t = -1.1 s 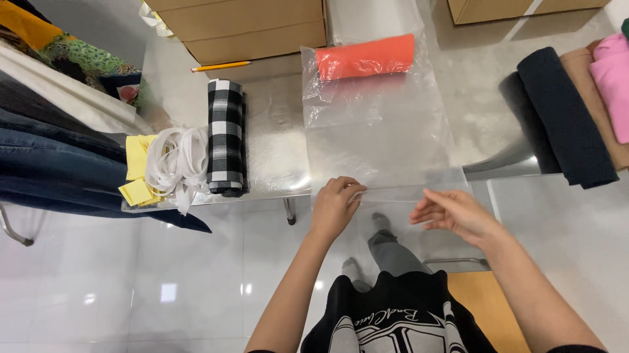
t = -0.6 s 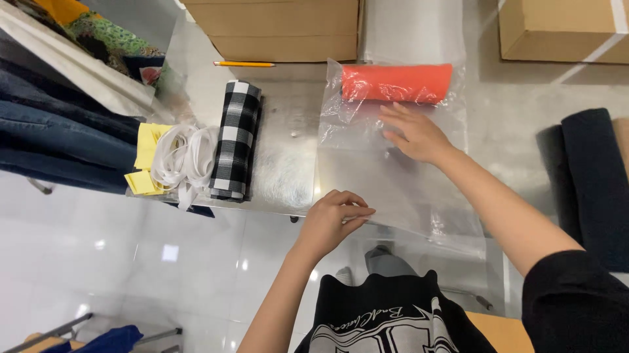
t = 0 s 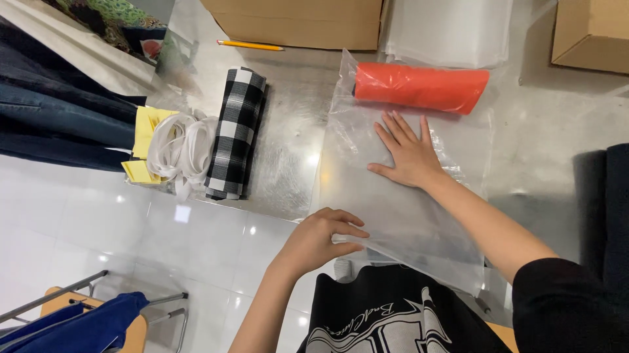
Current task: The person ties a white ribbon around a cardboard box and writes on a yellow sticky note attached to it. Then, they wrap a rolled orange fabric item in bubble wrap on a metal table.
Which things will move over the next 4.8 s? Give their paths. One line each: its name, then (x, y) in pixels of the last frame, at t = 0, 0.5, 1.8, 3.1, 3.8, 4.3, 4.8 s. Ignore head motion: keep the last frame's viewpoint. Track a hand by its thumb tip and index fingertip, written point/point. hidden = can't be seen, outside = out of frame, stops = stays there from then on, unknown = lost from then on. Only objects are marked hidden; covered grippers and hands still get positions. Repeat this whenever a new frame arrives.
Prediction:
clear plastic bag: (408, 172) (409, 154) (401, 167) (397, 187) (391, 178) (396, 171) (395, 178)
left hand: (361, 251)/(366, 237) (370, 146)/(371, 123) (341, 191)/(321, 164) (315, 242)/(313, 248) (441, 280)/(437, 279) (361, 267)/(354, 254) (292, 202)/(296, 198)
right hand: (369, 167)/(375, 127) (368, 162)/(374, 129) (381, 222)/(396, 196) (454, 284)/(455, 280) (450, 285)/(448, 283) (448, 280)/(456, 275) (475, 226)/(488, 221)

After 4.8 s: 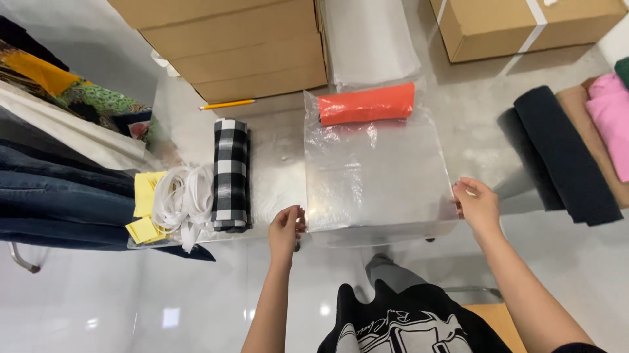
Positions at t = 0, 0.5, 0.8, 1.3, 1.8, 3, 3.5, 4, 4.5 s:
clear plastic bag: (376, 167) (376, 160) (377, 149) (365, 65) (377, 125) (382, 167) (381, 178) stops
rolled orange fabric: (366, 104) (366, 104) (366, 104) (362, 83) (366, 103) (376, 135) (377, 146) (377, 150) (377, 154)
left hand: (297, 210)/(300, 209) (310, 174)/(309, 174) (298, 139)/(301, 142) (281, 51)/(284, 57) (300, 161)/(306, 164) (321, 196)/(319, 199) (315, 211)/(310, 219) (356, 185)/(343, 158) (359, 179)/(340, 154)
right hand: (452, 187)/(460, 182) (437, 154)/(438, 156) (453, 117)/(447, 123) (448, 13)/(441, 26) (460, 138)/(453, 145) (458, 183)/(457, 188) (455, 198)/(463, 200) (413, 181)/(413, 178) (373, 183)/(378, 156)

